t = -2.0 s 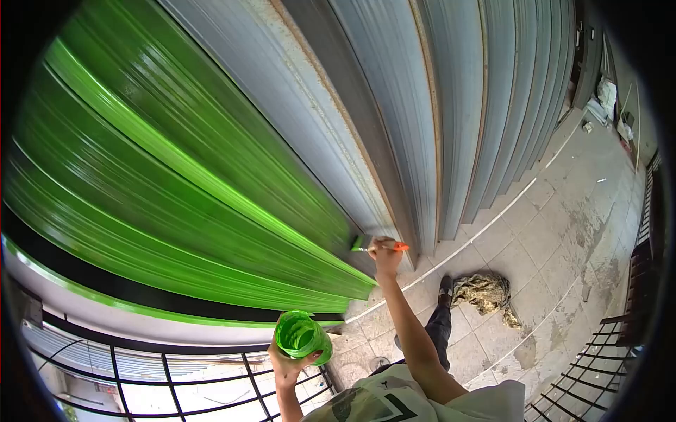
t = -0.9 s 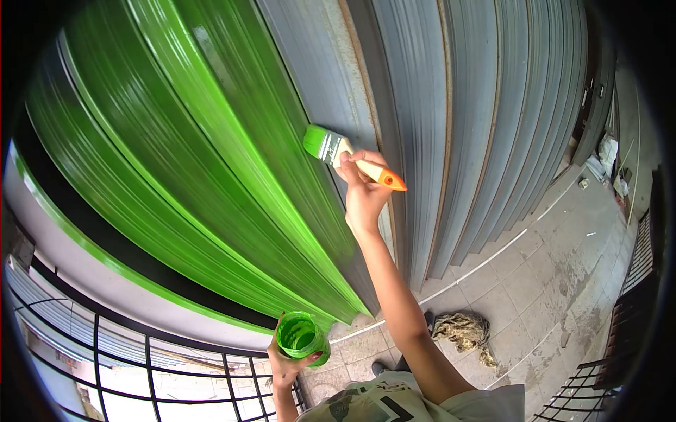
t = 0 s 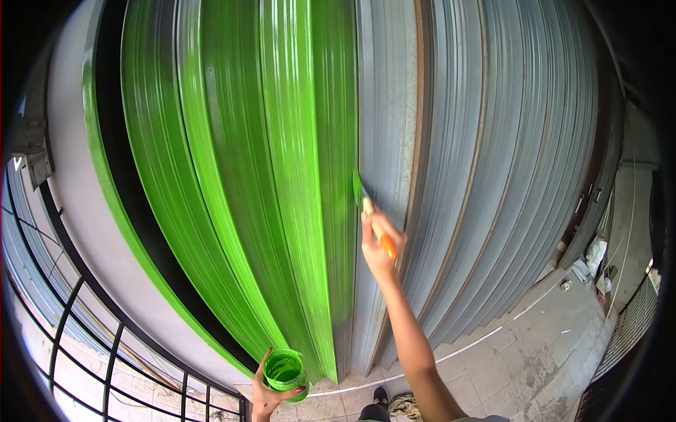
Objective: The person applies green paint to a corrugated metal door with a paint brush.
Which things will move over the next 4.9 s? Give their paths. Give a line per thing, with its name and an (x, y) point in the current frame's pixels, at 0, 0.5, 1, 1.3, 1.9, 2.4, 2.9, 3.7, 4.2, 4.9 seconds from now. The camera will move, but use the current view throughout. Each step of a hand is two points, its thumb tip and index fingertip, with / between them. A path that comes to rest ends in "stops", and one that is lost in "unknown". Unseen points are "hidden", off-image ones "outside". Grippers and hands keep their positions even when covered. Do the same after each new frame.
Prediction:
paint brush with orange-tipped handle: (372, 214) (368, 228) (365, 273) (367, 297) (364, 277) (364, 235) (361, 254) (384, 101) (370, 247) (367, 270)
right hand: (364, 214)/(368, 217) (362, 225)/(363, 228) (359, 276)/(362, 280) (361, 297)/(364, 299) (360, 280)/(363, 283) (358, 235)/(359, 235) (357, 255)/(359, 258) (374, 104)/(375, 107) (365, 249)/(367, 252) (361, 270)/(365, 274)

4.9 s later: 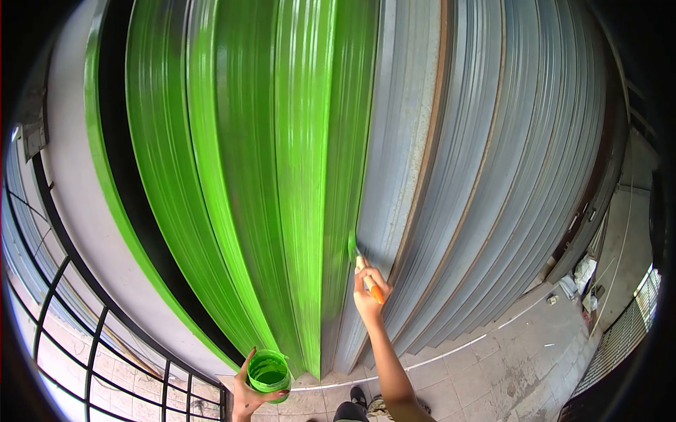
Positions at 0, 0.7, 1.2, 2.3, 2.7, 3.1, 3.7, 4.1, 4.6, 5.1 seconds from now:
paint brush with orange-tipped handle: (364, 270) (352, 285) (349, 322) (373, 222) (404, 3) (395, 99) (366, 244) (355, 293) (358, 302) (347, 319)
green paint container: (269, 376) (271, 375) (271, 377) (267, 374) (259, 360) (261, 363) (266, 372) (265, 375) (268, 379) (263, 388)
left hand: (287, 392)/(255, 351) (288, 394)/(256, 353) (289, 396)/(257, 355) (284, 394)/(252, 352) (269, 388)/(247, 349) (271, 386)/(253, 349) (275, 392)/(252, 354) (280, 393)/(252, 355) (286, 398)/(255, 357) (283, 408)/(248, 365)
right hand: (358, 270)/(362, 274) (348, 285)/(352, 290) (347, 327)/(349, 327) (366, 223)/(369, 224) outside (387, 96)/(389, 97) (361, 246)/(363, 246) (351, 296)/(353, 296) (352, 301)/(354, 301) (344, 321)/(343, 318)

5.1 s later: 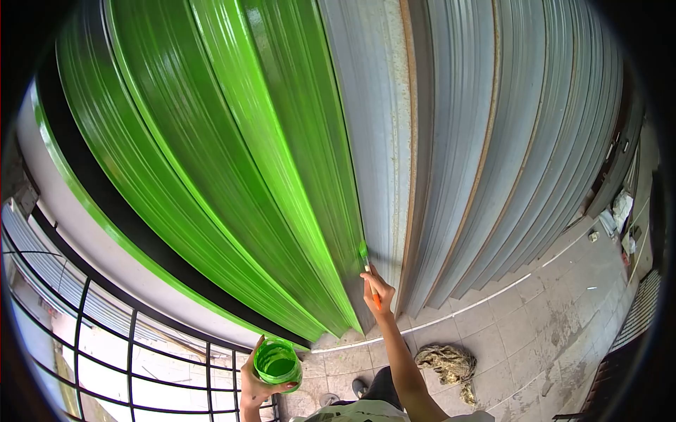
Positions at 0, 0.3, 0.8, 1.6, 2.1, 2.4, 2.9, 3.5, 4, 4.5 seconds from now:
paint brush with orange-tipped handle: (370, 274) (374, 296) (392, 302) (462, 288) (499, 367) (535, 326) (532, 334) (511, 387) (493, 388) (489, 351)
green paint container: (277, 364) (281, 365) (288, 356) (368, 358) (402, 383) (429, 384) (432, 384) (435, 383) (443, 384) (433, 376)
left hand: (296, 385)/(262, 341) (300, 387)/(267, 341) (307, 379)/(274, 332) (395, 374)/(339, 337) (432, 393)/(372, 366) (449, 392)/(397, 367) (437, 392)/(415, 374) (440, 389)/(442, 368) (448, 387)/(450, 367) (443, 379)/(417, 367)
right hand: (367, 277)/(364, 274) (372, 301)/(369, 298) (393, 300)/(395, 298) (483, 280)/(469, 275) (503, 382)/(505, 386) (542, 333)/(545, 320) (544, 335)/(541, 317) (509, 386)/(501, 394) (493, 385)/(484, 396) (487, 353)/(485, 344)

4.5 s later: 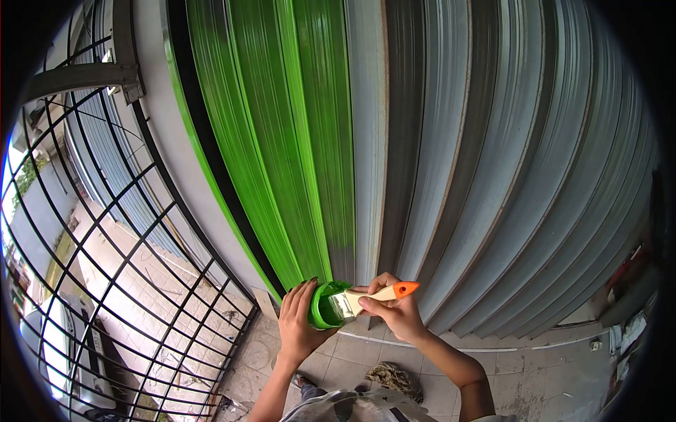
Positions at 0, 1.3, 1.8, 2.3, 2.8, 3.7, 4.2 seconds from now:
paint brush with orange-tipped handle: (367, 300) (369, 284) (347, 272) (345, 257) (343, 275) (341, 262) (332, 261)
green paint container: (327, 306) (305, 278) (281, 278) (275, 276) (273, 278) (272, 286) (270, 285)
left hand: (337, 321)/(316, 282) (316, 297)/(299, 262) (288, 296)/(286, 269) (279, 294)/(280, 268) (276, 294)/(276, 270) (273, 300)/(273, 276) (270, 300)/(271, 277)
right hand: (363, 298)/(367, 293) (370, 287)/(377, 278) (346, 269)/(349, 269) (345, 255)/(347, 256) (339, 270)/(343, 271) (339, 259)/(342, 259) (329, 256)/(332, 256)

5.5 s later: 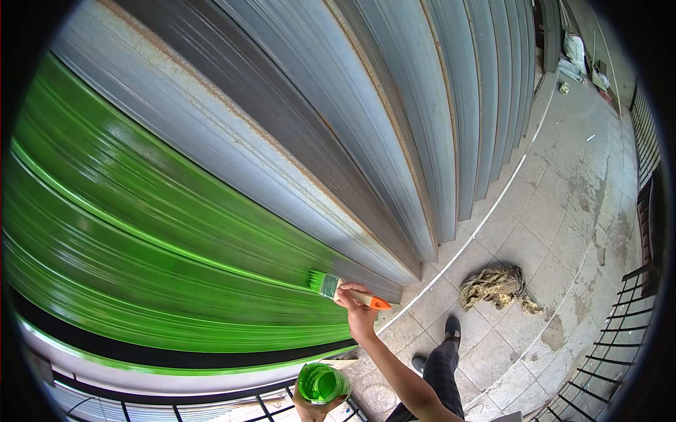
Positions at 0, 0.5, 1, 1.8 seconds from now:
paint brush with orange-tipped handle: (348, 291) (360, 296) (379, 300) (368, 295)
right hand: (341, 291)/(345, 286) (353, 296)/(356, 292) (374, 297)/(376, 294) (360, 293)/(363, 290)

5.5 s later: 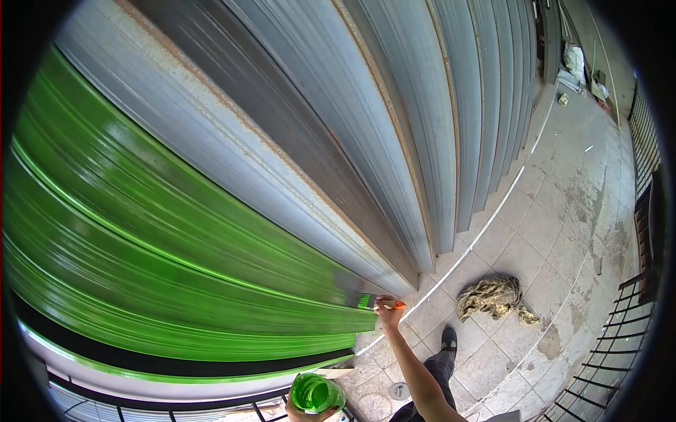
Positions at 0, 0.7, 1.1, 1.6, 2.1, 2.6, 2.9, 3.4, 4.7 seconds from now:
paint brush with orange-tipped handle: (381, 303) (382, 293) (361, 274) (398, 292) outside outside outside outside (228, 391)
green paint container: hidden (320, 392) (322, 394) (314, 393) (262, 404) (218, 419) outside outside (221, 403)
right hand: (372, 298)/(376, 295) (371, 290)/(375, 286) (356, 271)/(360, 267) (393, 292)/(397, 285) outside outside outside outside (226, 392)/(219, 373)

